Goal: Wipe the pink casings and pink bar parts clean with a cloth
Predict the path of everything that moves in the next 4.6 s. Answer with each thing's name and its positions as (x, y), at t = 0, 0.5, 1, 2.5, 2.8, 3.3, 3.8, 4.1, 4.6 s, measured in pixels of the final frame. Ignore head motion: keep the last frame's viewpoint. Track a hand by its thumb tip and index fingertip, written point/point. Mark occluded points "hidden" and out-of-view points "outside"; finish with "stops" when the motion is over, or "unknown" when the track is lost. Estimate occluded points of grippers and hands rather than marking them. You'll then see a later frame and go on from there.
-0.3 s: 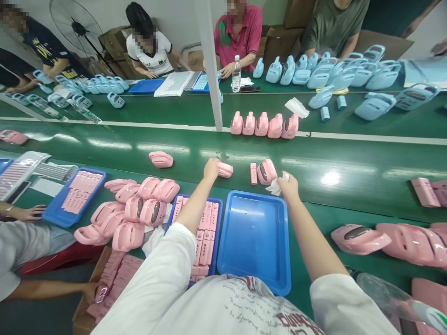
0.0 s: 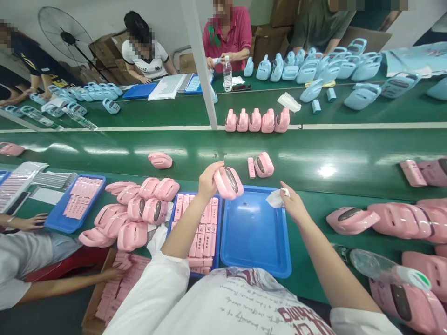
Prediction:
white cloth: (277, 197) (280, 209) (287, 229) (303, 220) (307, 226) (277, 231) (279, 228) (275, 223) (259, 214)
pink casing with handle: (228, 182) (266, 276) (279, 284) (281, 267) (288, 276) (265, 231) (251, 222) (255, 221) (202, 181)
left hand: (220, 171)/(225, 165) (262, 236)/(267, 220) (265, 282)/(254, 215) (264, 257)/(256, 215) (258, 250)/(263, 229) (242, 208)/(259, 210) (256, 233)/(237, 202) (255, 234)/(248, 204) (190, 177)/(196, 172)
right hand: (279, 189)/(278, 182) (269, 228)/(246, 220) (287, 234)/(275, 212) (283, 218)/(285, 198) (304, 223)/(271, 201) (262, 248)/(263, 223) (285, 218)/(279, 205) (266, 209)/(266, 206) (254, 202)/(254, 197)

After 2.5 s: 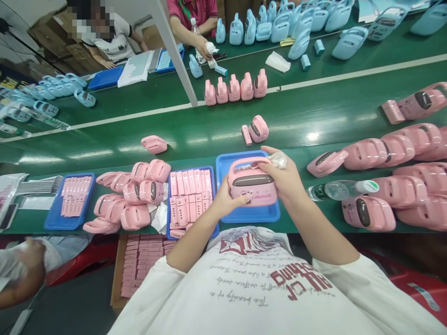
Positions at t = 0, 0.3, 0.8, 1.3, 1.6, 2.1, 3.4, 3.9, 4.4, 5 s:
white cloth: (277, 160) (280, 162) (258, 177) (262, 179) (259, 175) (245, 173) (270, 180) (261, 183) (329, 226) (340, 228)
pink casing with handle: (252, 183) (257, 186) (242, 167) (234, 164) (242, 172) (190, 154) (177, 161) stops
pink bar part: hidden hidden hidden hidden hidden hidden (176, 176) (226, 186) hidden hidden
left hand: (248, 197)/(240, 170) (242, 191)/(247, 179) (226, 165)/(243, 167) (241, 182)/(222, 162) (242, 186)/(233, 163) (177, 155)/(182, 150) (181, 183)/(177, 181) (225, 192)/(234, 185) (290, 208)/(291, 208) (293, 206)/(291, 205)
right hand: (260, 161)/(262, 148) (275, 158)/(250, 153) (247, 193)/(246, 174) (265, 168)/(260, 160) (249, 165)/(250, 163) (239, 162)/(239, 160) (271, 171)/(269, 172) (263, 179)/(261, 172) (332, 222)/(328, 214) (345, 225)/(338, 217)

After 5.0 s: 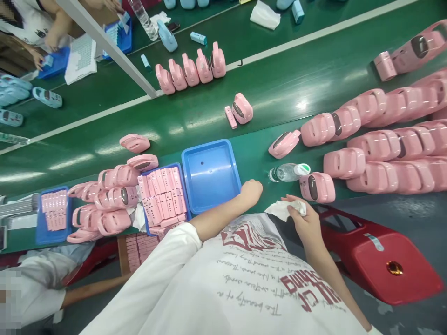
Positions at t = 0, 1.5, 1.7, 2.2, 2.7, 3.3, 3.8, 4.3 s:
white cloth: (285, 208) (251, 198) (248, 194) (250, 182) (198, 177) (245, 166) (267, 148) (277, 142)
pink casing with handle: (284, 144) (284, 144) (284, 144) (284, 144) (284, 144) (284, 144) (288, 140) (275, 147)
pink bar part: hidden (190, 181) (186, 187) (182, 193) (198, 197) (199, 198) (209, 179) (196, 143)
left hand: (256, 191)/(256, 190) (176, 188)/(196, 180) (175, 180)/(201, 188) (172, 188)/(201, 186) (187, 173)/(215, 180) (187, 189)/(221, 189) (217, 184)/(214, 174) (199, 142)/(199, 143)
right hand: (287, 206)/(285, 199) (255, 195)/(258, 186) (251, 190)/(253, 181) (250, 184)/(258, 166) (202, 205)/(185, 188) (246, 162)/(244, 154) (261, 129)/(265, 133) (264, 107)/(274, 113)

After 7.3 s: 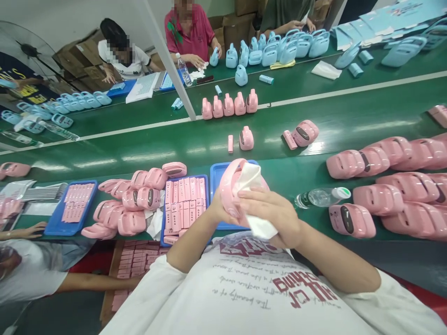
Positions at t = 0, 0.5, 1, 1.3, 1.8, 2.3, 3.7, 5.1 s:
white cloth: (255, 200) (277, 179) (289, 188) (295, 190) (260, 180) (283, 166) (270, 190) hidden
pink casing with handle: (237, 191) (243, 201) (248, 195) (254, 191) (265, 204) (252, 182) (251, 179) hidden
right hand: (261, 219)/(243, 197) (272, 182)/(255, 168) (274, 190)/(267, 175) (282, 189)/(276, 171) (260, 183)/(242, 166) (285, 165)/(269, 153) (258, 199)/(259, 179) unknown

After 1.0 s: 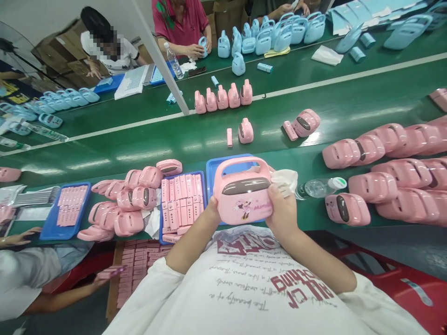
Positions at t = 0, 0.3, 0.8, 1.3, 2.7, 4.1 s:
white cloth: (285, 181) (290, 183) (254, 175) (279, 159) (266, 184) hidden
pink casing with handle: (243, 191) (249, 187) (260, 199) (248, 177) (247, 174) hidden
left hand: (220, 199)/(252, 184) (230, 194)/(238, 171) (247, 198)/(253, 187) (224, 172)/(246, 176) (230, 169)/(242, 166) (208, 192)/(210, 190)
right hand: (269, 184)/(262, 169) (277, 183)/(271, 164) (256, 178)/(236, 161) (280, 158)/(263, 146) (254, 194)/(255, 173) unknown

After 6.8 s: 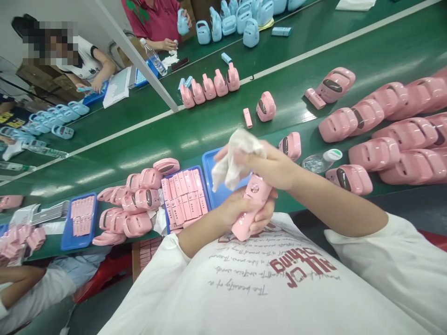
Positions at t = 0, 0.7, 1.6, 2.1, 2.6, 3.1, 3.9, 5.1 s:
white cloth: (235, 158) (250, 214) (260, 153) (275, 153) (264, 143) (220, 130) (233, 158) (290, 197)
pink casing with handle: (290, 146) (290, 146) (290, 146) (295, 144) (260, 147) (220, 134) (223, 126) (223, 126)
pink bar part: (251, 207) (240, 169) (242, 174) (222, 169) (208, 136) (214, 136) stops
left hand: (260, 199)/(275, 198) (211, 152)/(246, 155) (228, 155)/(247, 165) (222, 166)/(225, 166) (211, 141)/(204, 135) (194, 157)/(191, 155) (208, 172)/(206, 168) (285, 188)/(285, 186)
right hand: (231, 146)/(218, 158) (247, 220)/(227, 216) (254, 157)/(240, 134) (273, 146)/(282, 136) (258, 139)/(259, 136) (218, 126)/(218, 127) (232, 152)/(229, 150) (291, 197)/(284, 192)

